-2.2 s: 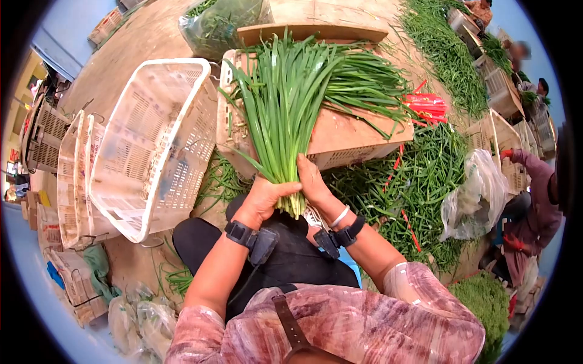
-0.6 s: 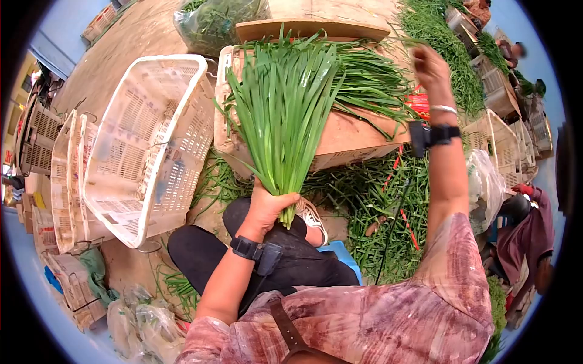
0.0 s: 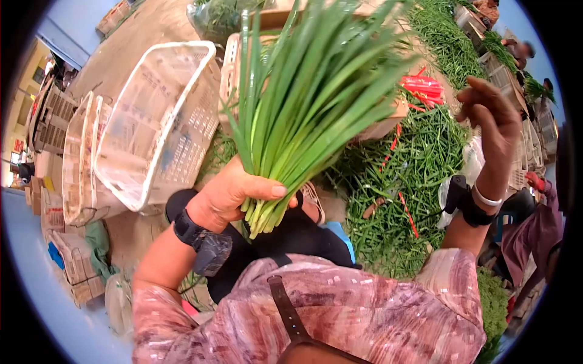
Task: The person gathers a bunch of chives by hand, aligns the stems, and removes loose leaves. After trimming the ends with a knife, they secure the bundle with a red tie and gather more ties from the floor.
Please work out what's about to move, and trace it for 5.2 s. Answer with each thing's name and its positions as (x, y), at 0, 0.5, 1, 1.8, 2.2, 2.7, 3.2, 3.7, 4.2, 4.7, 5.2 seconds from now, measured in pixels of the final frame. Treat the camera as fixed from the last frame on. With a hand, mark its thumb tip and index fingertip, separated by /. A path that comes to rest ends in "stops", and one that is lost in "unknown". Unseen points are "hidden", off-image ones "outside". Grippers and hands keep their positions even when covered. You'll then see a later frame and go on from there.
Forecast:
bunch of green chives: (296, 114) (298, 199) (300, 216) (354, 225) (348, 238) (399, 80) (315, 44) (314, 47) (316, 47) (320, 45) (323, 47)
loose chive stalk: hidden hidden hidden hidden hidden hidden hidden (278, 27) (236, 8) hidden hidden
left hand: (284, 194)/(297, 164) (249, 258)/(251, 236) (243, 287)/(258, 265) (281, 274)/(291, 259) (295, 268)/(305, 256) (352, 98)/(374, 89) (272, 23)/(279, 25) (255, 32)/(259, 30) (236, 13)/(241, 13) (274, 22)/(276, 19) (269, 40)/(272, 41)
right hand: (477, 110)/(471, 84) (242, 300)/(217, 263) (291, 280)/(241, 230) (312, 256)/(303, 216) (325, 245)/(318, 213) (396, 82)/(381, 40) (317, 42)/(302, 23) (318, 51)/(303, 31) stops

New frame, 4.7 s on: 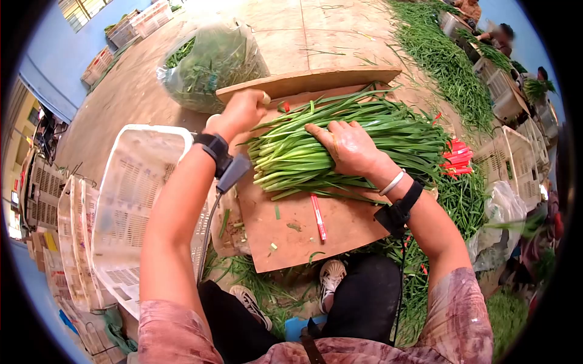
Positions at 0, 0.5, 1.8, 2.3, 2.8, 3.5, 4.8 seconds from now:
left hand: (264, 107)/(265, 100) (260, 134)/(264, 132) (286, 105)/(288, 118) (261, 141)/(262, 137) (199, 49)/(204, 53) (275, 107)/(272, 114) (258, 31)/(266, 33)
right hand: (335, 152)/(312, 127) (336, 150)/(314, 126) (324, 150)/(299, 122) (324, 160)/(299, 125) (325, 160)/(300, 125) (322, 170)/(301, 126) (325, 165)/(302, 127)

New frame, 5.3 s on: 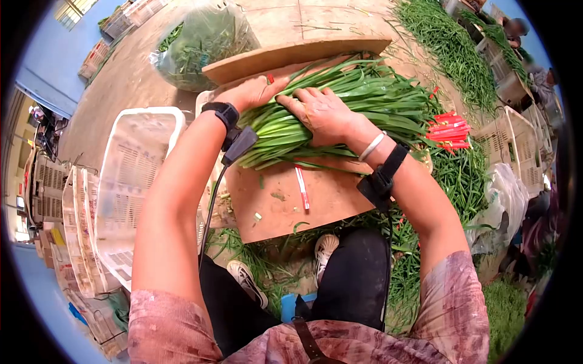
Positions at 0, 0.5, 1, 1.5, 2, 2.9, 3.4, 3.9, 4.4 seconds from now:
bunch of green chives: (323, 116) (324, 119) (324, 118) (334, 114) (329, 112) (318, 113) (309, 113) (320, 111) (321, 127)
red tie strip: (301, 183) (301, 183) (301, 183) (301, 183) (301, 183) (301, 183) (289, 118) (296, 134) (291, 163)
left hand: (288, 80)/(275, 85) (295, 146)/(284, 104) (285, 139)/(283, 104) (294, 155)/(288, 103) (288, 145)/(280, 108) (288, 144)/(277, 110) (287, 141)/(274, 111) (292, 145)/(264, 98) (287, 162)/(275, 138)
right hand: (310, 130)/(284, 96) (312, 134)/(288, 90) (300, 128)/(288, 96) (301, 127)/(291, 97) (315, 163)/(304, 152) (268, 73)/(278, 75) (266, 78)/(271, 77) (269, 97)/(276, 95) (269, 117)/(273, 115)

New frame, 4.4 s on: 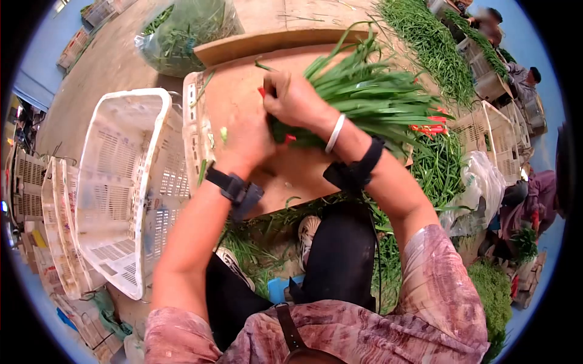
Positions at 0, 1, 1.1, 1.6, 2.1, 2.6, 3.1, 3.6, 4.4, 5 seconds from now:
bunch of green chives: (314, 105) (325, 105) (327, 104) (319, 103) (321, 106) (322, 108) (332, 103) (330, 103) (322, 106) (305, 134)
left hand: (282, 137)/(270, 114) (287, 145)/(272, 99) (286, 145)/(271, 99) (285, 145)/(270, 108) (269, 98)/(274, 106) (275, 99)/(274, 102) (268, 96)/(270, 97) (254, 96)/(255, 95) (262, 101)/(262, 110) (280, 129)/(282, 127)
right hand: (268, 92)/(272, 90) (291, 119)/(298, 117) (292, 120)/(298, 119) (281, 112)/(279, 106) (282, 108)/(284, 105) (278, 106)/(285, 101) (271, 111)/(271, 102) (269, 116)/(268, 106) (276, 122)/(277, 121) (255, 92)/(259, 89)

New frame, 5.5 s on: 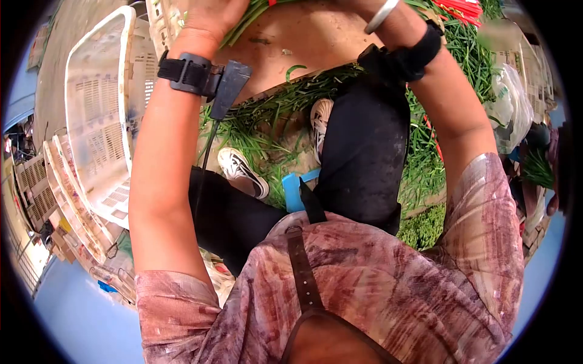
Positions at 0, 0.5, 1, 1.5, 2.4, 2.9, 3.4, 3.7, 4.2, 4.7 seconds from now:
red tie strip: outside outside outside outside outside outside (257, 5) hidden hidden hidden
knife with wooden handle: hidden hidden hidden hidden hidden hidden (460, 137) (460, 137) (430, 129) (419, 114)

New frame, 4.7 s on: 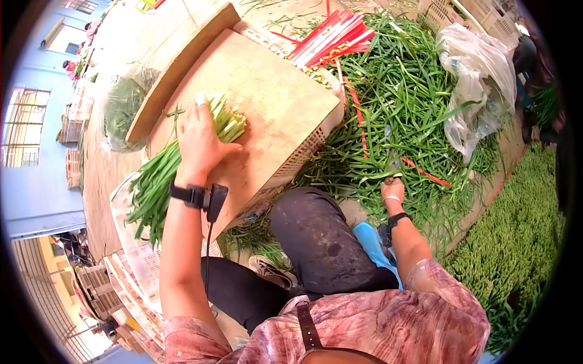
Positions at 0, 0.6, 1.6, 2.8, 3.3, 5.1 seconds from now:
bunch of green chives: (187, 155) (170, 147) (172, 160) (171, 157) (175, 164) (481, 236)
red tie strip: hidden (198, 145) hidden hidden (184, 143) hidden
knife with wooden handle: (392, 162) (423, 177) (193, 132) (220, 112) (413, 162) (446, 300)
left hand: (233, 146)/(200, 96) (219, 134)/(202, 100) (215, 133)/(207, 116) (219, 137)/(210, 101) (204, 155)/(167, 103) unknown
right hand: (383, 184)/(392, 182) (412, 209)/(413, 211) (251, 157)/(257, 156) (258, 118)/(259, 119) (402, 187)/(408, 185) (526, 191)/(514, 101)

